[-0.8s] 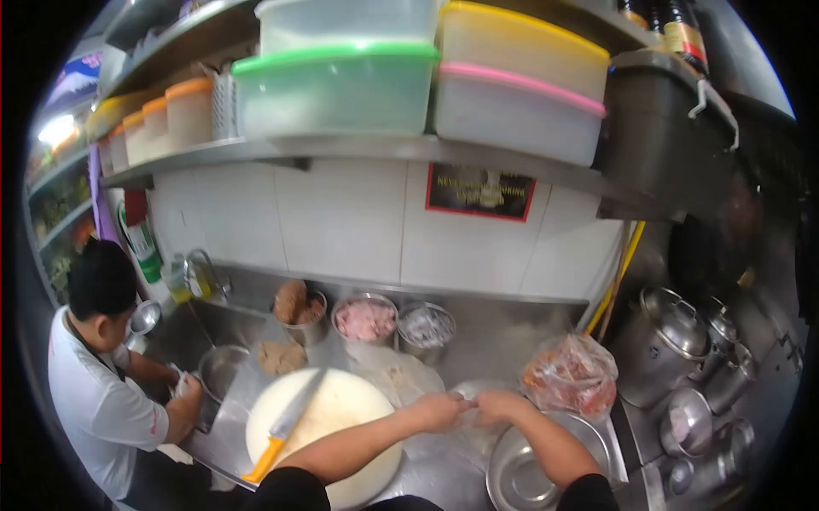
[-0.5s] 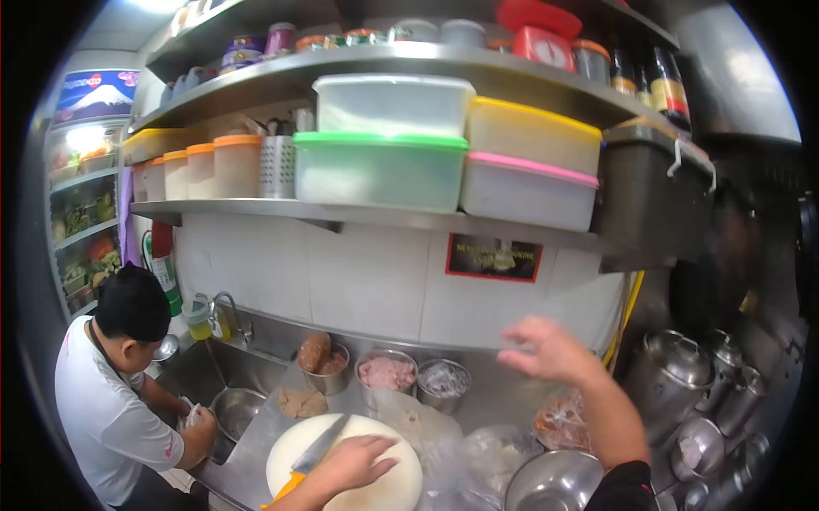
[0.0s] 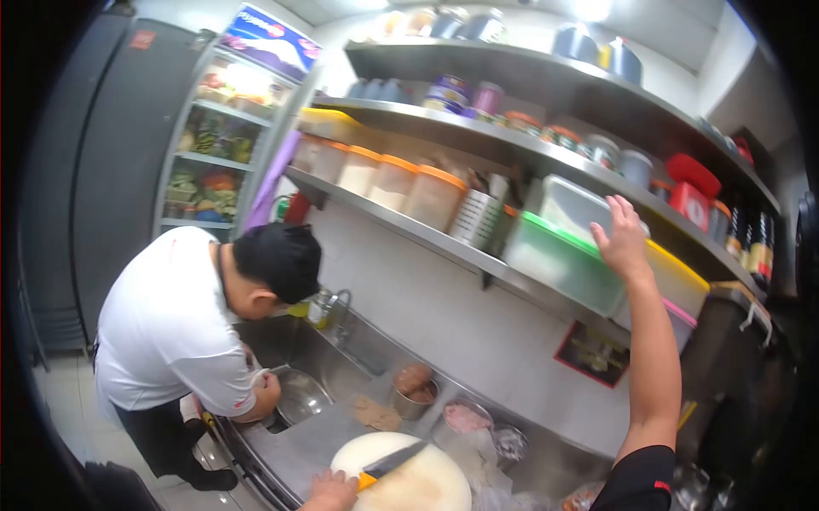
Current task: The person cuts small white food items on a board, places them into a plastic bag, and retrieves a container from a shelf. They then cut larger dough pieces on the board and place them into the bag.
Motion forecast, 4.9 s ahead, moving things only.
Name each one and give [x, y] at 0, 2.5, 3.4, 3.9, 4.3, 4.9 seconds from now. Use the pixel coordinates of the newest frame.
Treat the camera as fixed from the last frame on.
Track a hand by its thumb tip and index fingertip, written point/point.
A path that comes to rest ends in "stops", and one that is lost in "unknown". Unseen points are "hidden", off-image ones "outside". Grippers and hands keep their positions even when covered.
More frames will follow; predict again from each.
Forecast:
white translucent lidded container: [582, 215] [635, 245] [599, 218] [600, 208] [594, 205] [588, 207]
clear plastic bag with blue print: hidden hidden hidden [618, 176] [564, 163] [467, 175]
left hand: [354, 496]/[351, 483] [606, 197]/[599, 148] [607, 160]/[596, 157] [583, 124]/[581, 125] [502, 66]/[514, 69] [335, 25]/[364, 23]
right hand: [596, 226]/[612, 197] [615, 167]/[614, 178] [621, 167]/[635, 160] [632, 177]/[637, 163] [607, 182]/[630, 185] [565, 197]/[597, 182]

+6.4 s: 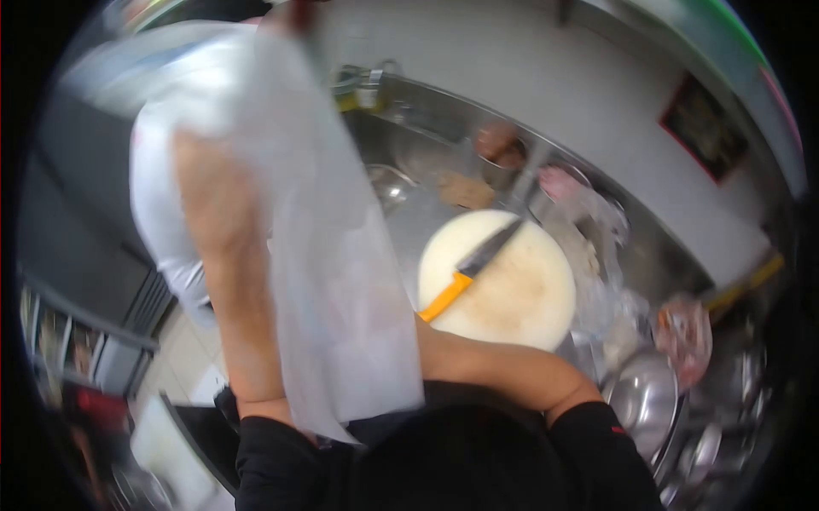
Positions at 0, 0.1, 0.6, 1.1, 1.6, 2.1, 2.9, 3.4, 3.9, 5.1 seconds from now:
clear plastic bag with blue print: [307, 217] [421, 199] [579, 252] [581, 281] [536, 250] [610, 279] [595, 309] [601, 307] [600, 292] [589, 240]
clear bag of small cut white pieces: [586, 262] [586, 262] [586, 262] [586, 262] [594, 251] [586, 245] [594, 249] [600, 252] [610, 271] [595, 280]
left hand: [382, 87]/[364, 40] [358, 107]/[326, 49] [523, 264]/[523, 243] [568, 283]/[556, 255] [530, 224]/[531, 220] [596, 273]/[591, 277] [580, 273]/[579, 268] [589, 301]/[589, 298] [598, 242]/[588, 246] [571, 214]/[571, 211]
right hand: [337, 353]/[318, 287] [406, 299]/[400, 252] [587, 266]/[575, 256] [590, 288]/[575, 278] [584, 273]/[593, 259] [592, 307]/[605, 266] [592, 282]/[595, 262] [608, 241]/[623, 217] [614, 257]/[617, 242] [609, 260]/[610, 248]

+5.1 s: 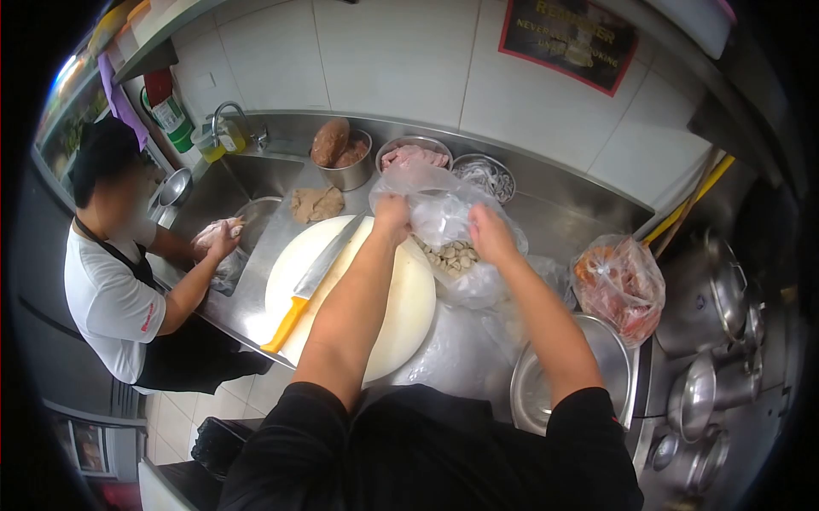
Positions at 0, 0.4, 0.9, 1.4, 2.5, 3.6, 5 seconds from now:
clear plastic bag with blue print: [442, 215] [456, 229] [448, 223] [468, 217] stops
clear bag of small cut white pieces: [456, 259] [468, 275] [465, 279] [474, 273] [475, 252] hidden hidden
crinkled clear outer bag for dough packs: [544, 281] [544, 281] [544, 281] hidden [543, 300] [516, 310] [326, 342]
clear plastic pack of dough pieces: hidden hidden hidden hidden hidden [588, 241] [380, 299]
left hand: [406, 194]/[409, 190] [415, 216]/[407, 210] [433, 258]/[430, 240] [456, 266]/[458, 230] [526, 309]/[533, 305] [478, 334]/[483, 323] [299, 323]/[302, 300]
right hand: [473, 230]/[472, 215] [487, 253]/[487, 254] [442, 255]/[448, 239] [471, 235]/[476, 200] [546, 288]/[547, 279] [614, 248]/[618, 238] [405, 336]/[405, 306]

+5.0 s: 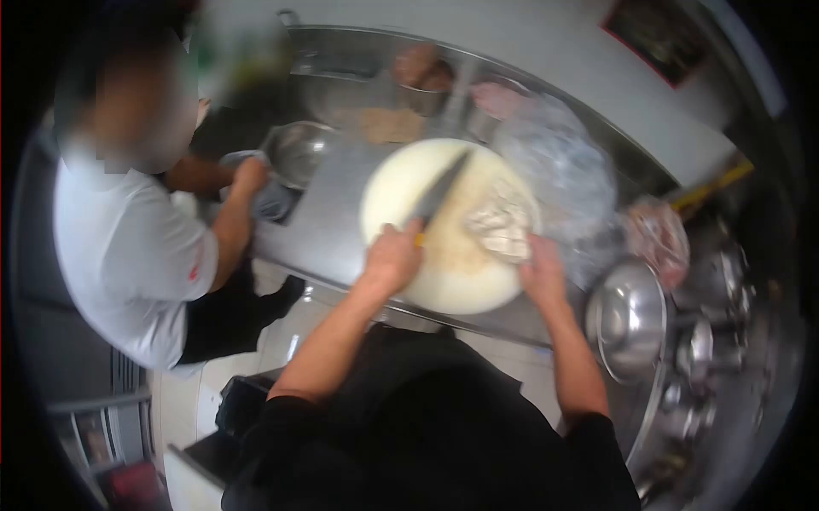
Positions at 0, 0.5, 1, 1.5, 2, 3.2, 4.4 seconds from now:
yellow-handled knife: [424, 217] [391, 251] [391, 276] [430, 241] [401, 201] [410, 192] [410, 192]
clear plastic pack of dough pieces: [500, 225] [487, 228] [493, 201] [470, 211] [488, 221] [506, 216] [511, 203]
left hand: [415, 250]/[415, 223] [386, 285]/[376, 257] [372, 327]/[366, 293] [437, 276]/[433, 236] [414, 232]/[398, 206] [508, 211]/[508, 184] [551, 163]/[529, 161]
right hand: [524, 263]/[530, 233] [509, 197]/[507, 190] [511, 157]/[517, 164] [488, 189]/[491, 189] [537, 199]/[533, 204] [526, 200]/[538, 183] [466, 248]/[528, 202]

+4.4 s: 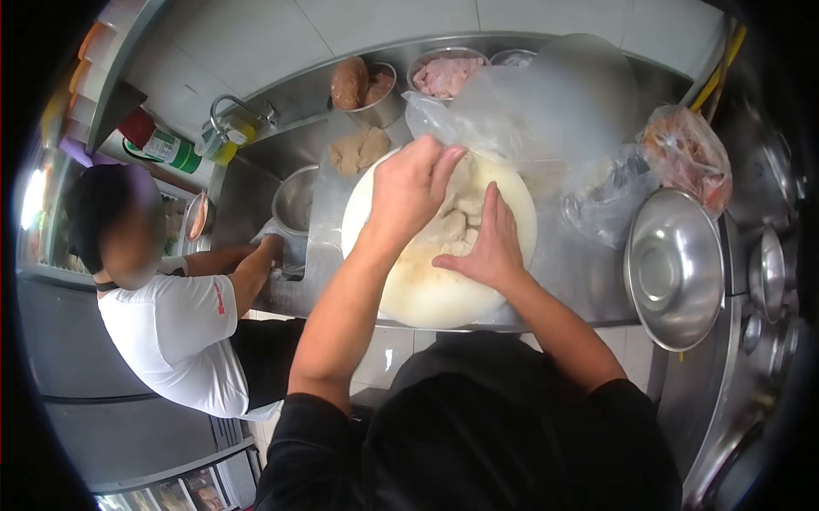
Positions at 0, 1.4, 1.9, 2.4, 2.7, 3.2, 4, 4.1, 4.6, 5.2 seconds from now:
crinkled clear outer bag for dough packs: [607, 195] [607, 195] [607, 195] [602, 202] [593, 198] [614, 161] [592, 208] [576, 221] [300, 322] [418, 486]
clear plastic pack of dough pieces: [454, 204] [437, 454] hidden hidden hidden hidden hidden hidden hidden hidden
clear plastic pack of dough pieces: hidden hidden hidden hidden hidden [626, 153] [628, 199] [635, 229] [585, 221] [587, 214]
left hand: [460, 149]/[435, 159] [430, 461]/[420, 468] [326, 358]/[317, 349] [383, 317]/[375, 305] [389, 321]/[378, 310] [468, 286]/[473, 254] [523, 193]/[535, 163] [503, 177]/[512, 157] [295, 319]/[279, 327] [433, 479]/[415, 490]
right hand: [439, 261]/[493, 185] [468, 235]/[482, 180] [583, 136]/[594, 121] [588, 192]/[592, 162] [573, 179]/[568, 150] [614, 136]/[618, 131] [629, 202]/[615, 153] [639, 216]/[613, 164] [592, 233]/[576, 215] [581, 224]/[561, 214]

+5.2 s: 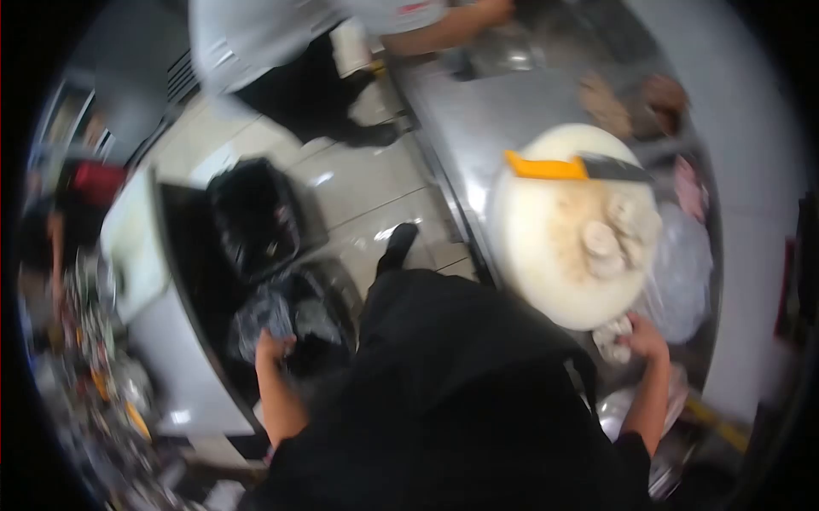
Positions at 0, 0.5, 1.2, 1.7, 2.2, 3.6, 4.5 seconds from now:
yellow-handled knife: [582, 169] [582, 169] [591, 172] [593, 167] [608, 166] [587, 168] [545, 164]
clear plastic pack of dough pieces: [614, 340] [655, 336] [653, 301] [642, 283] stops
round white dough piece: [598, 238] [598, 238] [598, 238] [598, 238] [598, 238] [598, 238] [596, 209]
left hand: [288, 331]/[260, 320] [495, 187]/[504, 154] [558, 185]/[582, 161] [561, 189]/[581, 160] [691, 290]/[685, 274] [551, 179]/[561, 142] [531, 164]/[528, 147]
right hand: [618, 345]/[615, 322] [658, 356]/[672, 331] [620, 238]/[664, 228] [662, 214]/[671, 221] [653, 279]/[665, 281] [680, 300]/[691, 291] [583, 220]/[605, 207]

